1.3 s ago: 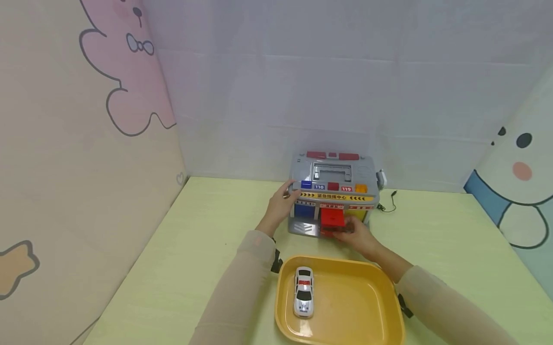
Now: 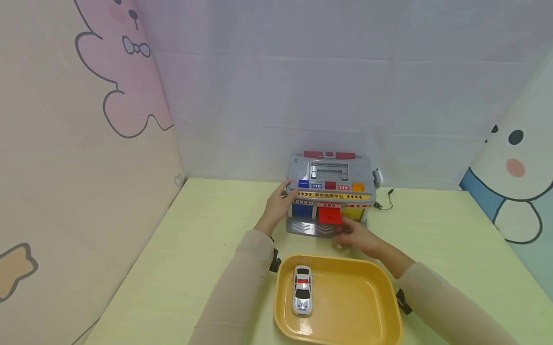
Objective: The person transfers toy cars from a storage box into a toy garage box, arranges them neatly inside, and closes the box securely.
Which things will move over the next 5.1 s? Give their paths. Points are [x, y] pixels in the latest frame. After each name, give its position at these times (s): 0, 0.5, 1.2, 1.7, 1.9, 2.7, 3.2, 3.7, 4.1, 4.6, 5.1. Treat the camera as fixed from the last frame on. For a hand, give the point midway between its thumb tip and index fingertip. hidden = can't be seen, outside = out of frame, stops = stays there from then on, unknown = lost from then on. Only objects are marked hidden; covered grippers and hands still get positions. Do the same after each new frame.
right hand: [332, 231] [343, 216] [338, 204] [336, 203] [336, 203] [335, 202] [335, 201] [336, 202] [340, 205] [350, 202] [360, 193]

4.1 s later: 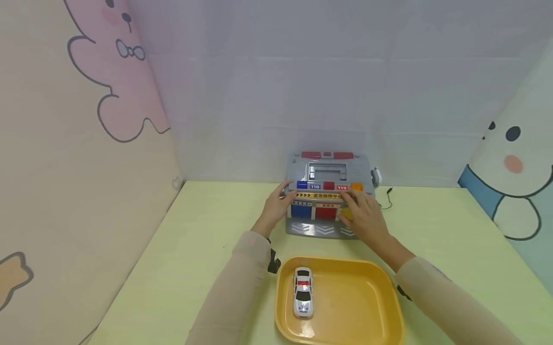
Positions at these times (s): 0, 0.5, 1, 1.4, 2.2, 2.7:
right hand: [339, 205] [349, 202] [359, 193] [364, 189] stops

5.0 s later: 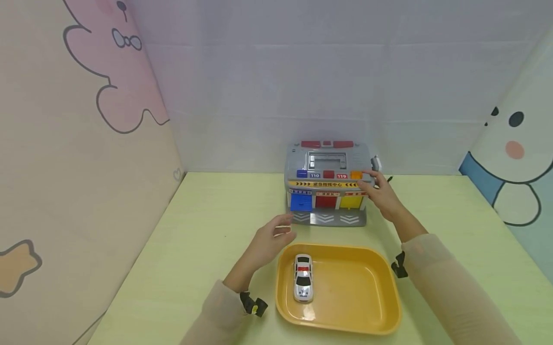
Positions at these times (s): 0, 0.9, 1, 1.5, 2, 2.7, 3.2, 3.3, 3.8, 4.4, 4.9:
white toy police car: [303, 277] [303, 277] [303, 277] [306, 278] [307, 279] [313, 284] [317, 285] [318, 286] [316, 276] [303, 255] [295, 233]
left hand: [294, 225] [308, 266] [308, 266] [305, 270] [304, 276] [313, 276] [319, 277] [319, 278] [317, 268] [303, 246] [294, 224]

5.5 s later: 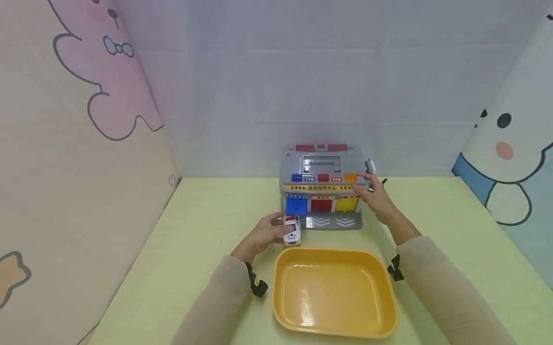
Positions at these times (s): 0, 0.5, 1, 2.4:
left hand: [289, 220] [294, 219] [293, 218] [286, 208]

